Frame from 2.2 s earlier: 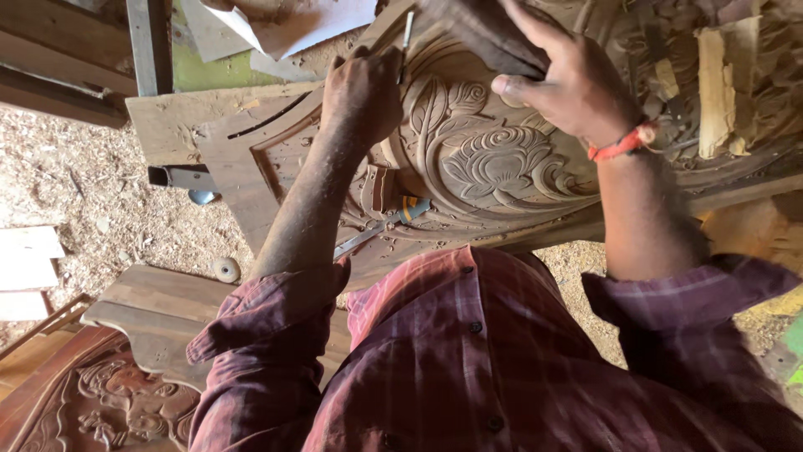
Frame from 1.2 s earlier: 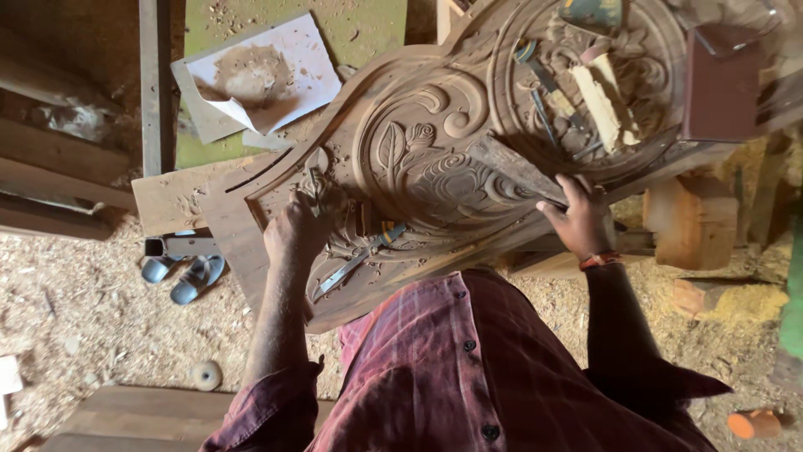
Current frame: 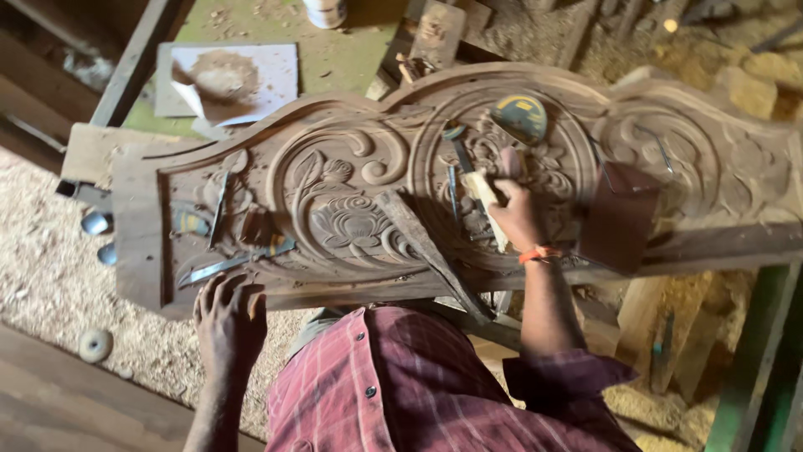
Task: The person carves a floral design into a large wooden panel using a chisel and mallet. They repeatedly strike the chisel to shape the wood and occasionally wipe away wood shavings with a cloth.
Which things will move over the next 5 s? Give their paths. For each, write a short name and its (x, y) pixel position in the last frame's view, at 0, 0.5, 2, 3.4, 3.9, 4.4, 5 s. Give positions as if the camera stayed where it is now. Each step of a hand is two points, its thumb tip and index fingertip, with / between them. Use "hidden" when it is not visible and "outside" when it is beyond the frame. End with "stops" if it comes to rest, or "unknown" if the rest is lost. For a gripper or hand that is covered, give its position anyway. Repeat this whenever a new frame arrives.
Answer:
thin metal chisel: (218, 208) (218, 208) (218, 208) (230, 188) hidden hidden (320, 128)
dark wooden mallet stick: (433, 255) (433, 255) (433, 255) (429, 251) (429, 248) (435, 215) (427, 202)
small blue and yellow abrasive disc piece: (453, 132) (456, 131) (275, 161) (322, 236) stops
left hand: (260, 297)/(253, 288) (285, 304)/(282, 297) (205, 277)/(211, 256) (216, 191)/(200, 195) (214, 179)/(210, 193) (257, 152)/(252, 143) (298, 133)/(301, 124)
right hand: (488, 199)/(495, 178) (470, 132)/(449, 105) (267, 166)/(273, 158) (364, 225)/(372, 211) (416, 265)/(444, 251) (396, 234)/(415, 228) (360, 205)/(378, 190)

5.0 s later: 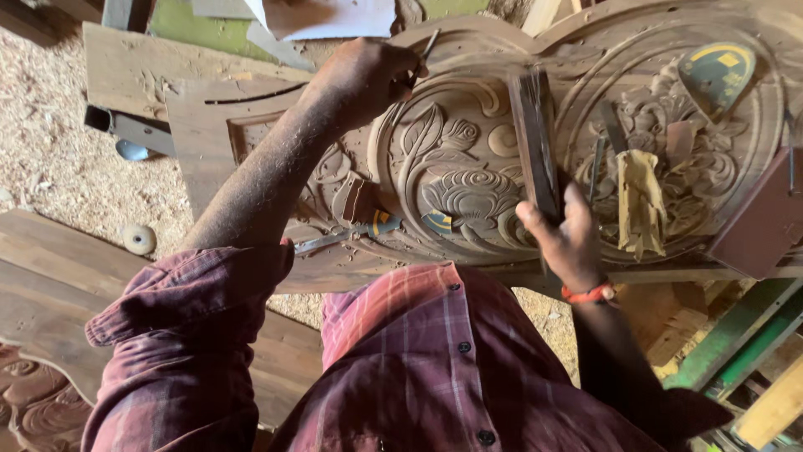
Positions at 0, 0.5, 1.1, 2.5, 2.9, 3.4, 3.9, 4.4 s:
thin metal chisel: (420, 63) (421, 81) (418, 80) (418, 68) (419, 61) (417, 64) (419, 60) (415, 66)
dark wooden mallet stick: (540, 163) (485, 73) (481, 74) (491, 70) (518, 65) (481, 59) (521, 63) (473, 56)
left hand: (413, 83)/(418, 69) (403, 87)/(411, 77) (402, 76)/(408, 78) (395, 73)/(403, 76) (393, 79)/(403, 70) (386, 87)/(401, 74) stops
right hand: (520, 207)/(532, 179) (482, 119)/(511, 59) (481, 112)/(523, 41) (478, 107)/(519, 33) (489, 95)/(531, 28) (489, 104)/(517, 33) (495, 95)/(535, 25) (490, 115)/(513, 35)

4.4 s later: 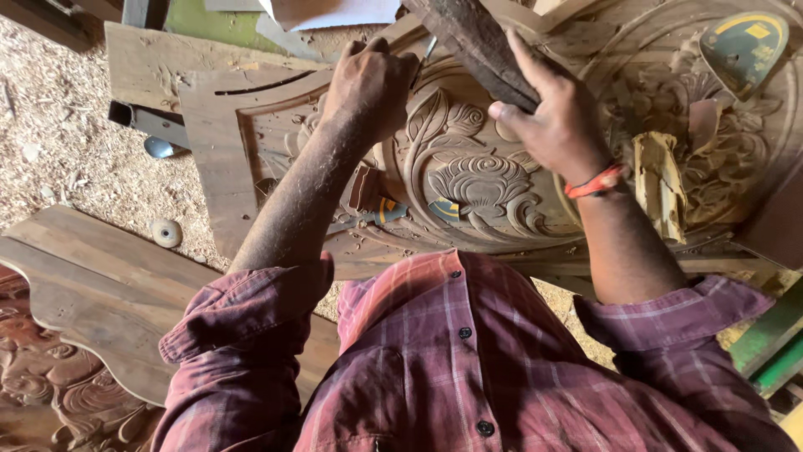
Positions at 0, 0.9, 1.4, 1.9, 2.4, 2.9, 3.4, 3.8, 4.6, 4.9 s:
thin metal chisel: (423, 60) (424, 55) (420, 62) (411, 65) (383, 61) (390, 72) (384, 63) (384, 63) (379, 65) (376, 59)
dark wooden mallet stick: (479, 50) (532, 60) (501, 59) (508, 54) (509, 62) (496, 50) (438, 51) (448, 41) (434, 37) (464, 22)
left hand: (397, 84)/(406, 75) (399, 72)/(404, 69) (402, 78)/(402, 76) (395, 82)/(394, 78) (378, 75)/(375, 63) (385, 86)/(386, 58) (376, 78)/(372, 62) (371, 80)/(369, 66) (365, 77)/(368, 69) (369, 84)/(364, 65)
right hand: (497, 110)/(520, 28) (505, 86)/(547, 16) (492, 94)/(530, 19) (495, 100)/(527, 23) (491, 127)/(523, 46) (470, 98)/(499, 12) (453, 95)/(449, 4) (443, 85)/outside (439, 76)/outside (437, 63)/outside

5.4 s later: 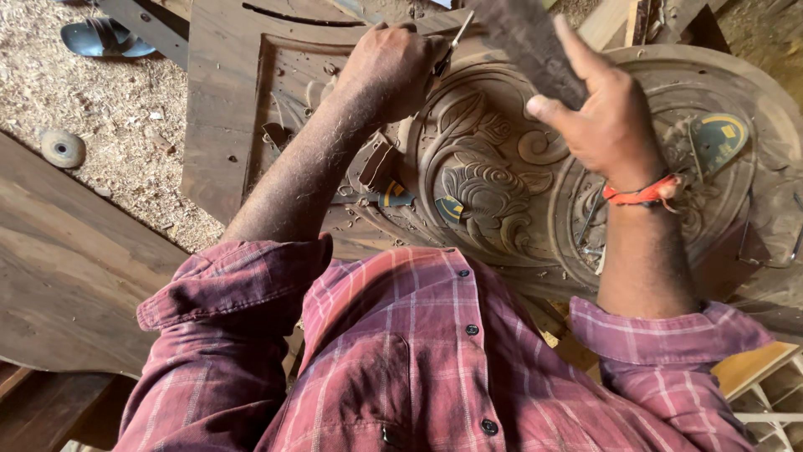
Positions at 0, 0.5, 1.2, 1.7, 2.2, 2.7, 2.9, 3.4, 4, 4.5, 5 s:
thin metal chisel: (448, 54) (446, 53) (443, 53) (441, 52) (418, 61) (380, 130) (414, 205) (403, 213) (363, 148) (374, 123) (474, 28)
dark wooden mallet stick: (537, 53) (552, 48) (519, 48) (556, 45) (546, 63) (565, 189) (559, 202) (556, 206) (557, 230) (560, 225) (559, 217)
left hand: (430, 68)/(430, 55) (429, 76)/(425, 60) (420, 68)/(419, 58) (423, 68)/(419, 66) (419, 82)/(407, 75) (393, 166)/(387, 155) (420, 211)/(415, 203) (408, 223)/(406, 204) (387, 161)/(384, 155) (392, 153)/(394, 133) (473, 77)/(472, 58)
right hand: (531, 100)/(561, 11) (539, 86)/outside (532, 104)/(555, 16) (540, 96)/(570, 5) (542, 128)/(578, 43) (550, 234)/(581, 199) (550, 244)/(577, 220) (554, 245)/(577, 226) (542, 259)/(592, 238) (541, 247)/(581, 235) (544, 243)/(581, 228)

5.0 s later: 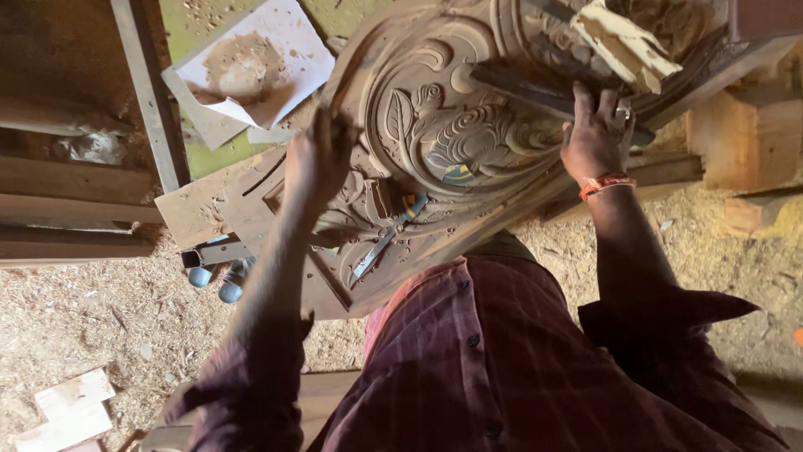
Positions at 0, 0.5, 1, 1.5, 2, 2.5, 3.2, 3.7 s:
thin metal chisel: (321, 110) (378, 58) (383, 72) (387, 78) (381, 75) (378, 71) (373, 79) (374, 71)
dark wooden mallet stick: (552, 100) (537, 83) (499, 44) (455, 42) (434, 45) (439, 42) (428, 45) (470, 42)
left hand: (352, 128)/(341, 121) (383, 86)/(377, 58) (384, 89)/(378, 65) (374, 85)/(377, 73) (374, 90)/(375, 68) (370, 93)/(371, 75) stops
right hand: (566, 129)/(579, 87) (540, 139)/(554, 133) (480, 68)/(495, 32) (471, 75)/(475, 28) (457, 84)/(462, 31) (463, 69)/(471, 26) (465, 83)/(467, 36) (464, 70)/(474, 32)

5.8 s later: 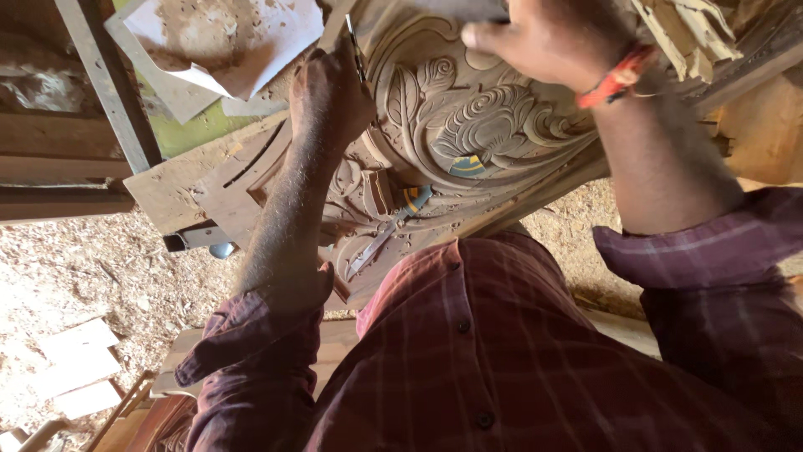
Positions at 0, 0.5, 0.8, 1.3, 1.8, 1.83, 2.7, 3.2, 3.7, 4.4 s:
thin metal chisel: (356, 55) (358, 58) (359, 59) (358, 63) (349, 63) (345, 68) (317, 207) (342, 235) (367, 264) (375, 244)
dark wooden mallet stick: (458, 10) (407, 13) (408, 13) (409, 13) (514, 36) (524, 39) (584, 75) (592, 70) (622, 57) (636, 51)
left hand: (355, 86)/(344, 40) (353, 85)/(343, 42) (356, 90)/(340, 42) (353, 88)/(341, 47) (349, 64)/(345, 52) (345, 61)/(340, 50) (336, 209)/(333, 208) (368, 256)/(357, 251) (520, 251)/(512, 256) (399, 253)/(405, 248)
right hand: (468, 55)/(469, 2) (472, 52)/outside (472, 54)/outside (476, 55)/outside (525, 99)/(540, 46) (532, 99)/(552, 48) (590, 135)/(624, 96) (594, 123)/(626, 76) (631, 103)/(657, 51) (638, 102)/(665, 54)

